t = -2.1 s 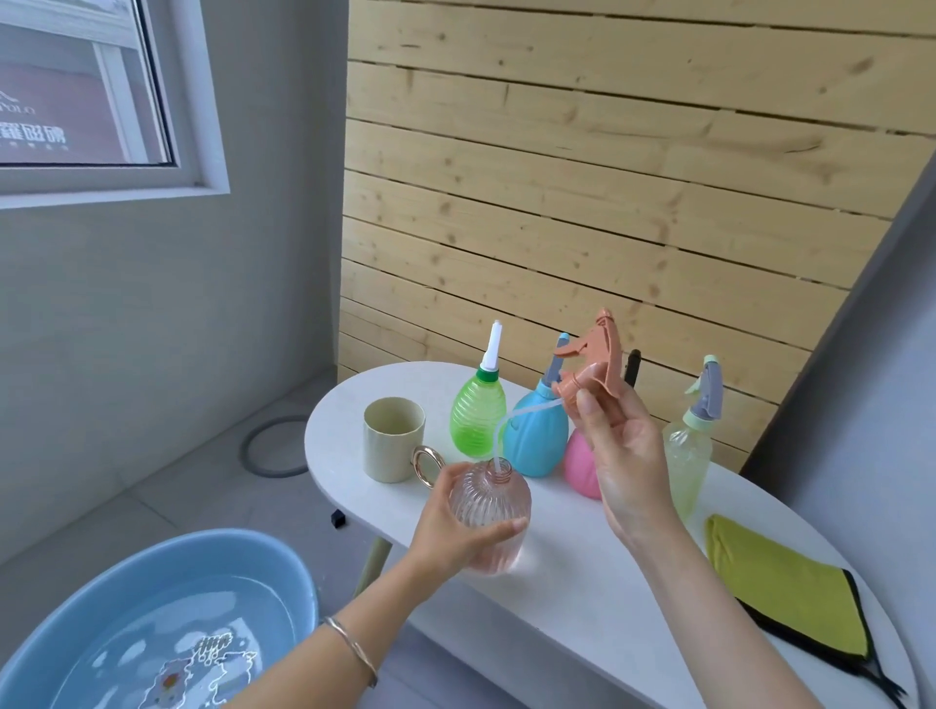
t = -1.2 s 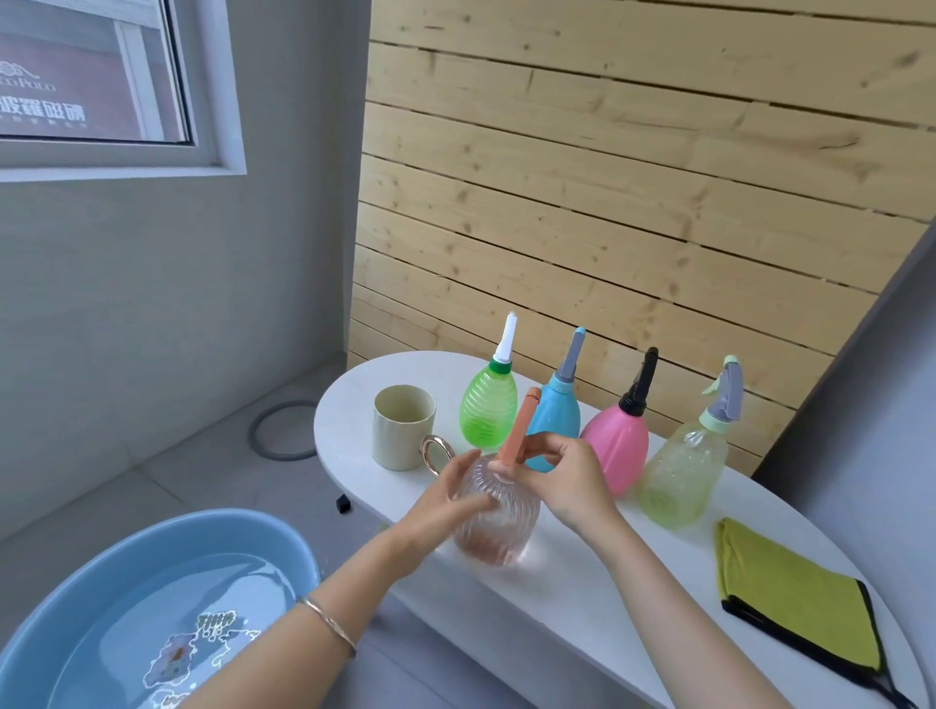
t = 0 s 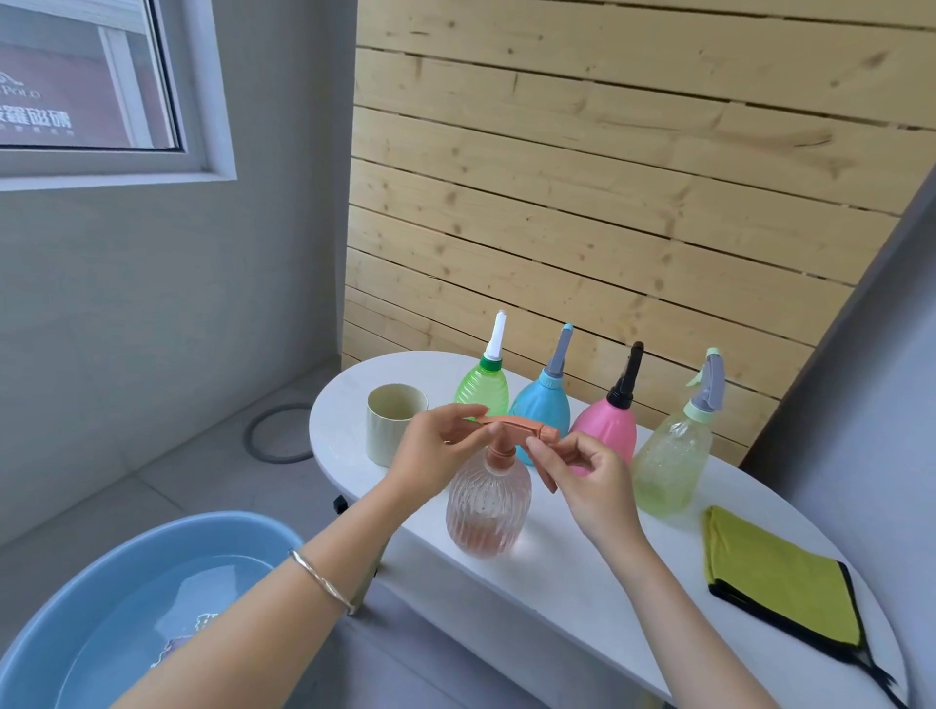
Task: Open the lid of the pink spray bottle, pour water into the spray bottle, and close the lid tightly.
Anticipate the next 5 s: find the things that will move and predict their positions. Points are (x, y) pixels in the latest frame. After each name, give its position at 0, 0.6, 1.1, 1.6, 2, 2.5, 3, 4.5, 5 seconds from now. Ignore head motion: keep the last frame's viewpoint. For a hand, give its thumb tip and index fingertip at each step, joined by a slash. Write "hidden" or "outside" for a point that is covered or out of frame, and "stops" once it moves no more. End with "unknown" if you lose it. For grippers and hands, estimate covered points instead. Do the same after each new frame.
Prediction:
clear pink ribbed bottle: (488, 506) (488, 506) (487, 511) (484, 507) (485, 508) (482, 510) (480, 509) (416, 315) (396, 343)
salmon-pink spray head: (512, 437) (507, 450) (490, 453) (496, 434) (506, 431) (511, 428) (513, 429) (473, 231) (435, 299)
left hand: (496, 424)/(486, 410) (460, 454)/(480, 425) (499, 517)/(489, 450) (496, 516)/(482, 447) (497, 517)/(481, 447) (494, 518)/(481, 451) (497, 515)/(480, 451) (426, 326)/(417, 293) (397, 342)/(405, 343)
right hand: (528, 442)/(548, 469) (517, 462)/(503, 436) (473, 459)/(474, 423) (448, 405)/(504, 416) (500, 396)/(519, 432) (479, 456)/(491, 443) (480, 453)/(482, 444) (434, 256)/(447, 260) (412, 317)/(420, 316)

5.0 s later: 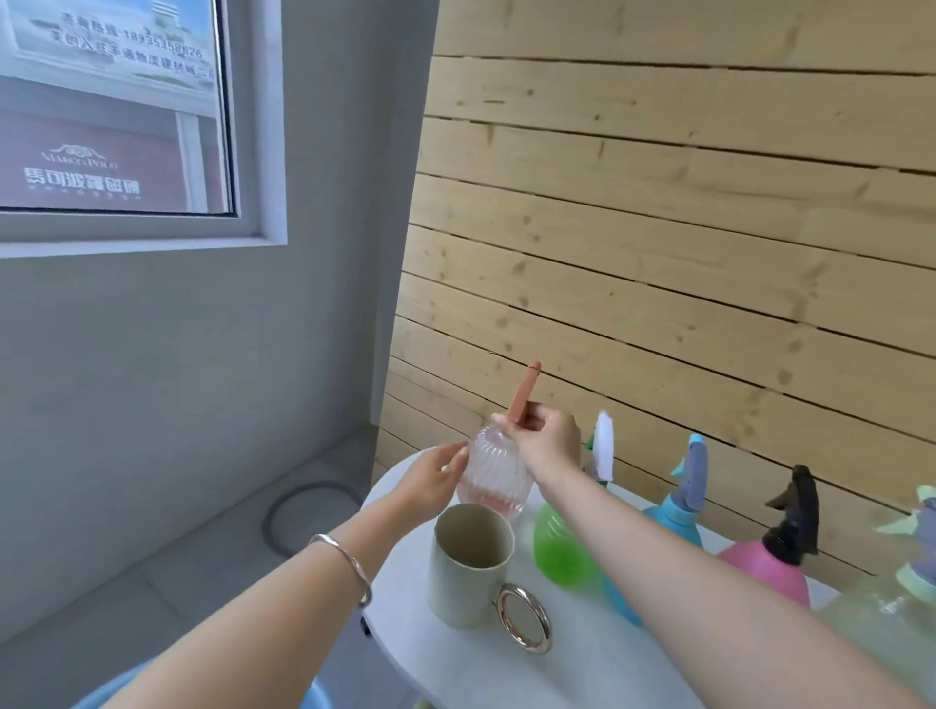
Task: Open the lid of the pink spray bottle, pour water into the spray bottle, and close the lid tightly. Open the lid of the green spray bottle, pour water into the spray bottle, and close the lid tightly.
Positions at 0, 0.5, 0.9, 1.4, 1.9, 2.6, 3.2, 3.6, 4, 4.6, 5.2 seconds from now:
clear pink ribbed bottle: (494, 472) (501, 494) (514, 492) stops
salmon-pink spray head: (522, 396) (519, 422) stops
green ribbed bottle: (563, 544) (563, 544) (563, 544) (567, 528) (584, 486) (729, 502) (714, 560) (660, 613) (648, 621) (541, 634) (497, 648)
white spray head with green collar: (603, 446) (603, 446) (603, 446) (589, 443) (620, 399) (839, 328) (786, 364) (720, 408) (700, 412) (656, 502) (608, 663)
left hand: (469, 445)/(474, 442) (475, 463)/(472, 464) (511, 471)/(492, 440) (518, 437)/(535, 425) (587, 462)/(551, 405) (661, 427)/(619, 408) (681, 449)/(659, 437) (611, 505)/(638, 509) (688, 585)/(649, 546) (597, 631)/(561, 585) (537, 643)/(518, 603)
right hand: (489, 416)/(500, 414) (497, 441)/(503, 440) (601, 451)/(631, 388) (575, 473)/(587, 451) (584, 421)/(608, 412) (822, 354)/(756, 363) (769, 387)/(709, 383) (691, 442)/(685, 457) (685, 436)/(665, 458) (665, 526)/(647, 508) (603, 671)/(609, 648)

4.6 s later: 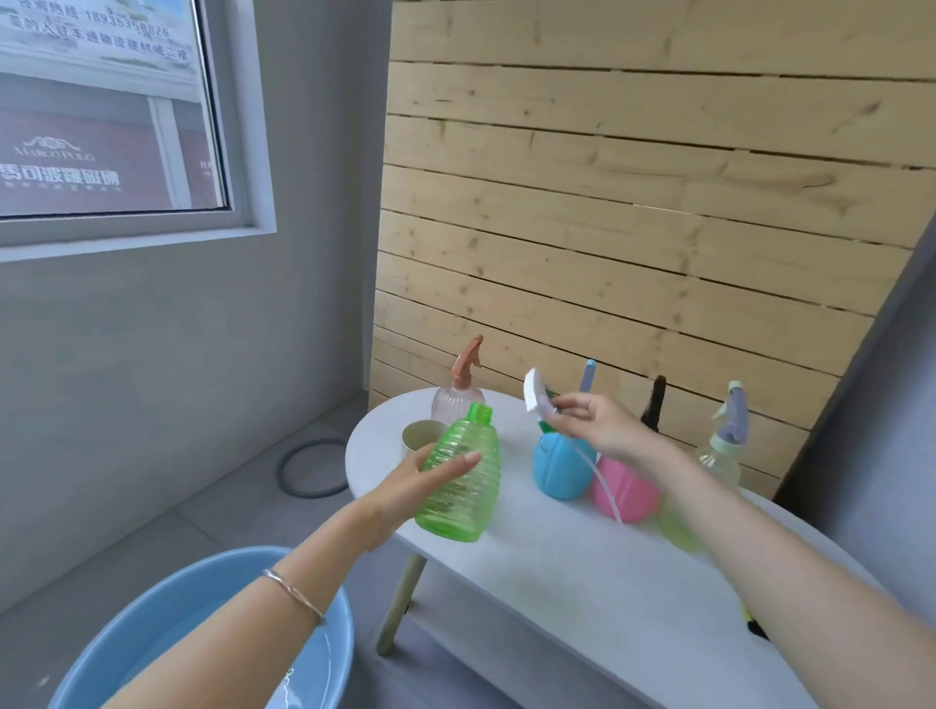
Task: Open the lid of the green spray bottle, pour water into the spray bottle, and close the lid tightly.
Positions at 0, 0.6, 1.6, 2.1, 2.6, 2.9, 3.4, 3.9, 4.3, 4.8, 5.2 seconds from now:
green ribbed bottle: (459, 478) (437, 495) (127, 628) (148, 665) (138, 692) (137, 685) (176, 686) (184, 688) (185, 691) (179, 695) (179, 696)
white spray head with green collar: (538, 399) (521, 517) (503, 513) hidden hidden hidden hidden hidden hidden hidden hidden
cream mug with gold handle: (421, 443) (421, 443) (231, 604) (247, 639) (213, 663) (208, 648) (206, 609) (204, 615) (198, 614) (192, 611) (190, 607)
left hand: (481, 460)/(478, 456) (453, 478)/(454, 473) (133, 598)/(148, 595) (154, 634)/(157, 638) (140, 663)/(146, 660) (138, 665)/(144, 658) (187, 700)/(176, 657) (197, 700)/(185, 656) (197, 703)/(182, 663) (189, 703)/(177, 669) (189, 705)/(176, 671)
right hand: (543, 414)/(540, 409) (520, 523)/(528, 513) (285, 560)/(295, 589) (268, 616)/(290, 633) (233, 646)/(258, 660) (271, 615)/(286, 631) (267, 581)/(289, 602) (269, 583)/(281, 600) (255, 581)/(269, 595) (247, 580)/(266, 593) (243, 578)/(261, 590)

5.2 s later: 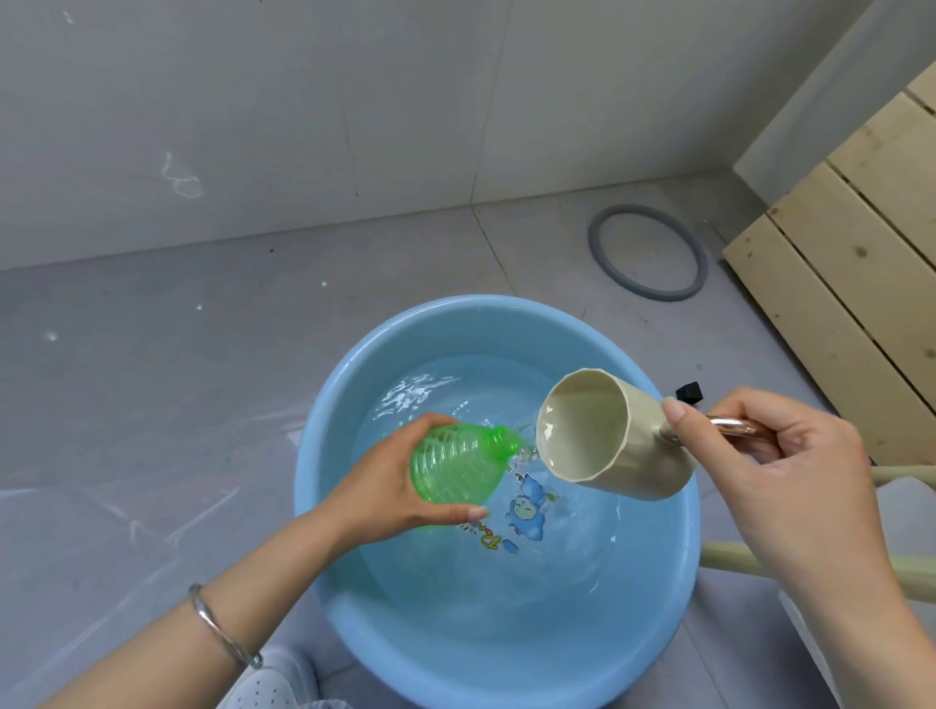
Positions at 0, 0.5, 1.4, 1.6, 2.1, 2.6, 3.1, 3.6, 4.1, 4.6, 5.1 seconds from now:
cream mug with gold handle: (613, 434) (612, 423) (599, 406) (589, 402) (574, 393) (568, 467) (553, 491) (568, 476) (575, 452) (574, 448) (586, 438)
left hand: (488, 516)/(465, 430) (486, 515)/(463, 430) (488, 516)/(463, 429) (488, 517)/(463, 430) (485, 517)/(459, 432) (474, 509)/(446, 433) (476, 508)/(445, 433) (474, 520)/(448, 447) (475, 524)/(449, 440) stops
right hand: (663, 404)/(692, 454) (650, 392)/(704, 444) (622, 386)/(671, 430) (606, 389)/(658, 431) (576, 400)/(619, 441) (586, 430)/(606, 470) (554, 463)/(584, 493) (626, 456)/(659, 496) (643, 430)/(671, 484) (617, 427)/(657, 471) (612, 421)/(662, 465)

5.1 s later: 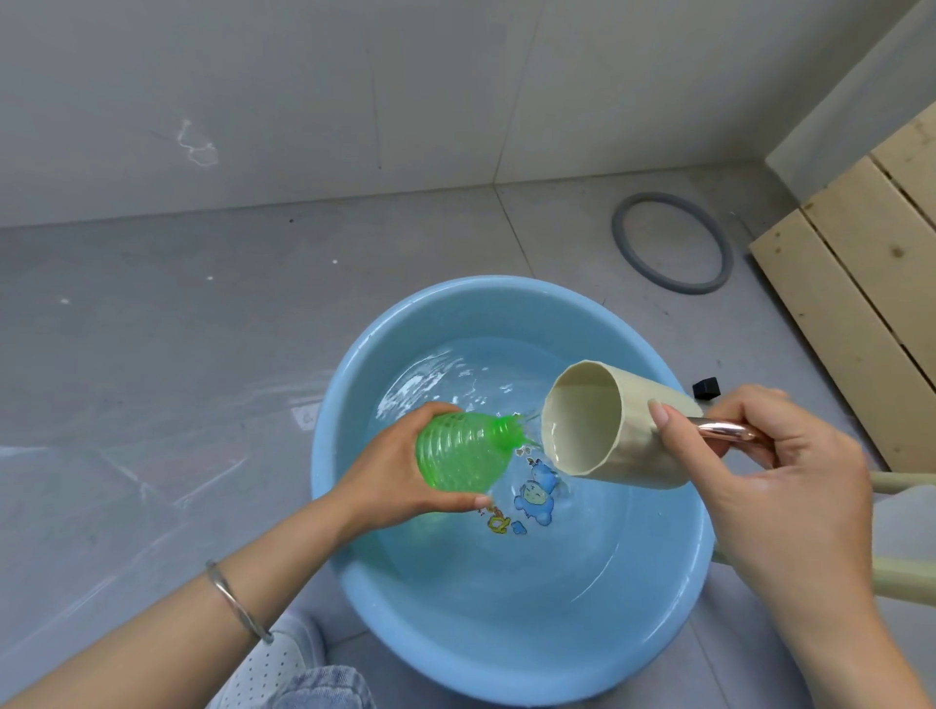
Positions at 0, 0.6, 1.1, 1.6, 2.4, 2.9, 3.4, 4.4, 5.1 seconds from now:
cream mug with gold handle: (617, 424) (625, 408) (620, 398) (600, 411) (574, 480) (597, 425) (599, 405) (605, 377) (593, 463)
right hand: (646, 408)/(697, 455) (648, 399)/(699, 450) (624, 406)/(672, 452) (623, 410)/(664, 454) (592, 458)/(626, 489) (669, 408)/(693, 460) (638, 399)/(683, 444) (606, 393)/(650, 447) (609, 448)/(649, 480)

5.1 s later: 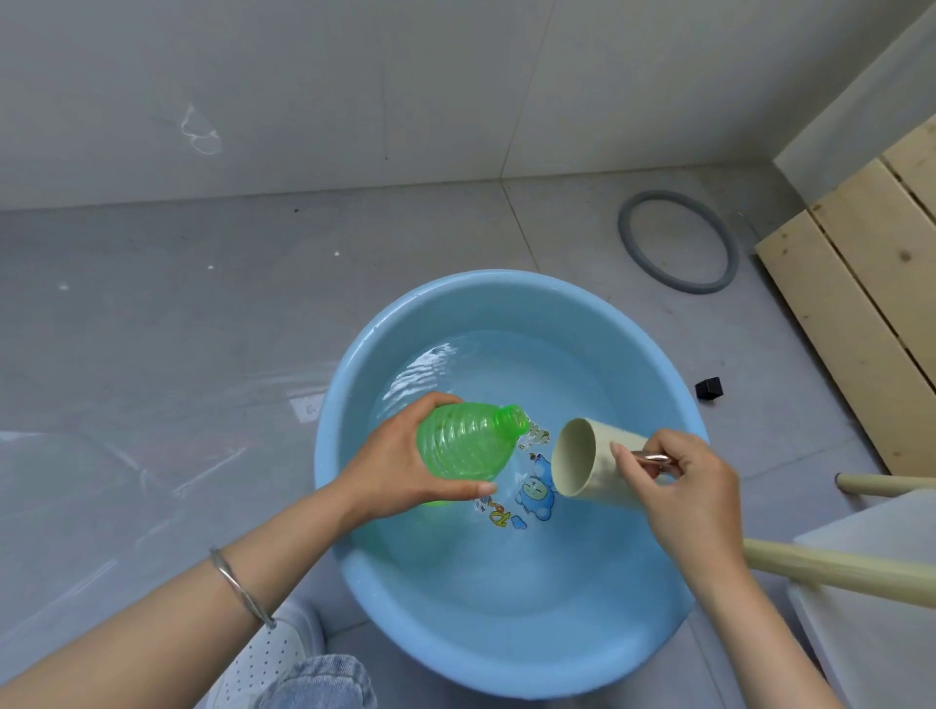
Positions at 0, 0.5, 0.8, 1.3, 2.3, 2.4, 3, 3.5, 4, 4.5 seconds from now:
cream mug with gold handle: (597, 460) (594, 482) (604, 458) (603, 405) (618, 383) (616, 380) (601, 435) (594, 481) (605, 441) (599, 397)
right hand: (614, 447)/(653, 479) (602, 471)/(635, 495) (641, 443)/(671, 482) (650, 405)/(690, 449) (622, 396)/(660, 445) (617, 396)/(654, 447) (621, 420)/(662, 459) (593, 480)/(627, 496) (642, 434)/(678, 474) (617, 406)/(662, 448)

